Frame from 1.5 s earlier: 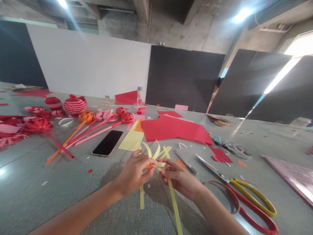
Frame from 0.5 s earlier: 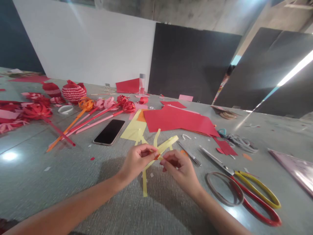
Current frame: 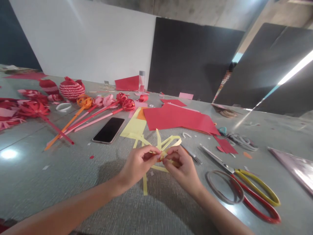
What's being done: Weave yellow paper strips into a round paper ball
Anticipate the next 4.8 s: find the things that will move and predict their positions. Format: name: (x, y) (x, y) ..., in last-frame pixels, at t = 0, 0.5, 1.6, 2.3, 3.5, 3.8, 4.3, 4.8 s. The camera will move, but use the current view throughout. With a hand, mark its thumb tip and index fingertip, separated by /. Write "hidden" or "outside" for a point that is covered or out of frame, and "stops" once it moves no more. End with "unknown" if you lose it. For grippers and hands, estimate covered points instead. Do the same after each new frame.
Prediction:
yellow paper strip weave: (162, 154) (162, 154) (158, 151) (148, 140) (145, 137) (145, 137) (144, 137) (154, 148)
left hand: (160, 156)/(162, 155) (160, 157)/(162, 156) (158, 152)/(155, 149) (150, 141)/(148, 138) (144, 138)/(145, 135) (143, 138)/(145, 134) (142, 137)/(142, 139) (152, 154)/(154, 152)
right hand: (164, 161)/(168, 156) (164, 161)/(168, 157) (164, 158)/(168, 154) (151, 165)/(142, 164) (146, 161)/(138, 161) (145, 161)/(136, 163) (167, 153)/(159, 152) (158, 152)/(160, 149)

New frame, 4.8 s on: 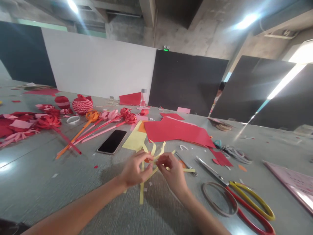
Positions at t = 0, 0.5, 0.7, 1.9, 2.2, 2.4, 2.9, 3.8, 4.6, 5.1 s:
left hand: (152, 164)/(154, 162) (155, 164)/(157, 163) (155, 164)/(157, 164) (151, 165)/(153, 165) (154, 163)/(150, 169) (153, 164)/(156, 161) (154, 159)/(154, 158) (155, 161)/(158, 158) (155, 162)/(159, 160) (155, 163)/(159, 161)
right hand: (157, 163)/(159, 160) (160, 166)/(161, 164) (160, 166)/(162, 164) (160, 165)/(165, 166) (162, 163)/(166, 162) (161, 163)/(165, 164) (161, 167)/(157, 168) (159, 163)/(164, 162) (161, 162)/(172, 161) (160, 163)/(171, 161)

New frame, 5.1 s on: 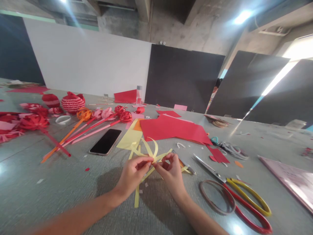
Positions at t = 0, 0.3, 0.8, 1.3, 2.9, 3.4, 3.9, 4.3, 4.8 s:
yellow paper strip weave: (154, 160) (154, 160) (154, 161) (150, 158) (137, 147) (139, 147) (137, 132) (138, 131) (137, 137)
left hand: (150, 163)/(154, 161) (149, 164)/(154, 162) (152, 166)/(153, 163) (150, 158)/(148, 158) (128, 141)/(137, 141) (127, 140)/(138, 142) (119, 140)/(136, 129) (121, 145)/(139, 132) (130, 136)/(127, 136)

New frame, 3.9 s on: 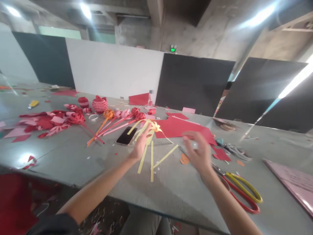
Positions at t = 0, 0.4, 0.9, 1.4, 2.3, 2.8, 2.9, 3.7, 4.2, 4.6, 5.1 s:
yellow paper strip weave: (153, 128) (154, 127) (153, 132) (154, 135) (157, 141) (162, 147) stops
left hand: (142, 132)/(153, 126) (143, 136)/(155, 128) (148, 131)/(145, 131) (152, 140)/(153, 141) (154, 143)/(157, 143) (164, 150)/(163, 152) (164, 150)/(164, 152) (162, 150)/(163, 151) (162, 151)/(163, 152) (160, 147)/(160, 148) (160, 150)/(160, 149)
right hand: (176, 137)/(176, 133) (158, 128)/(158, 132) (159, 132)/(160, 134) (157, 133)/(157, 129) (170, 125)/(169, 125) (165, 151)/(161, 153) (167, 151)/(162, 151) (166, 152)/(162, 153) (166, 153)/(163, 153) (168, 150)/(165, 148) (167, 149)/(166, 147)

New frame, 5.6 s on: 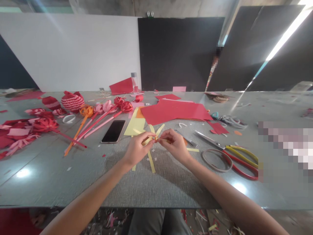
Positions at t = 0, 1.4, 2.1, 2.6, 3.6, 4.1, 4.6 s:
yellow paper strip weave: (156, 138) (157, 139) (151, 138) (153, 140) (152, 138) (150, 135) (151, 129)
left hand: (154, 141)/(156, 137) (156, 141)/(156, 139) (151, 135)/(147, 130) (154, 140)/(149, 129) (153, 139)/(151, 133) (152, 138)/(152, 131) (152, 133)/(152, 116)
right hand: (159, 140)/(162, 138) (159, 143)/(162, 140) (162, 136)/(162, 136) (163, 135)/(161, 135) unknown

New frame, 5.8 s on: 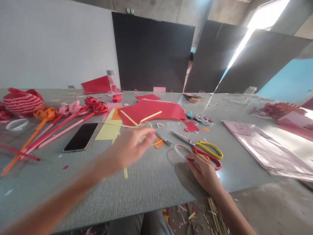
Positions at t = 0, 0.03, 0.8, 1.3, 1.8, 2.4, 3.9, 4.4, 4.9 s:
thin tape roll: (184, 152) (183, 153) (186, 155) (151, 144) (147, 144) (149, 144) (184, 153) stops
right hand: (188, 161)/(186, 161) (187, 161)/(185, 161) (185, 162)/(184, 161) (146, 153)/(147, 153) (142, 153)/(137, 151) (146, 151)/(143, 152) (139, 145)/(137, 140) (137, 148)/(134, 145) (135, 146)/(135, 147)

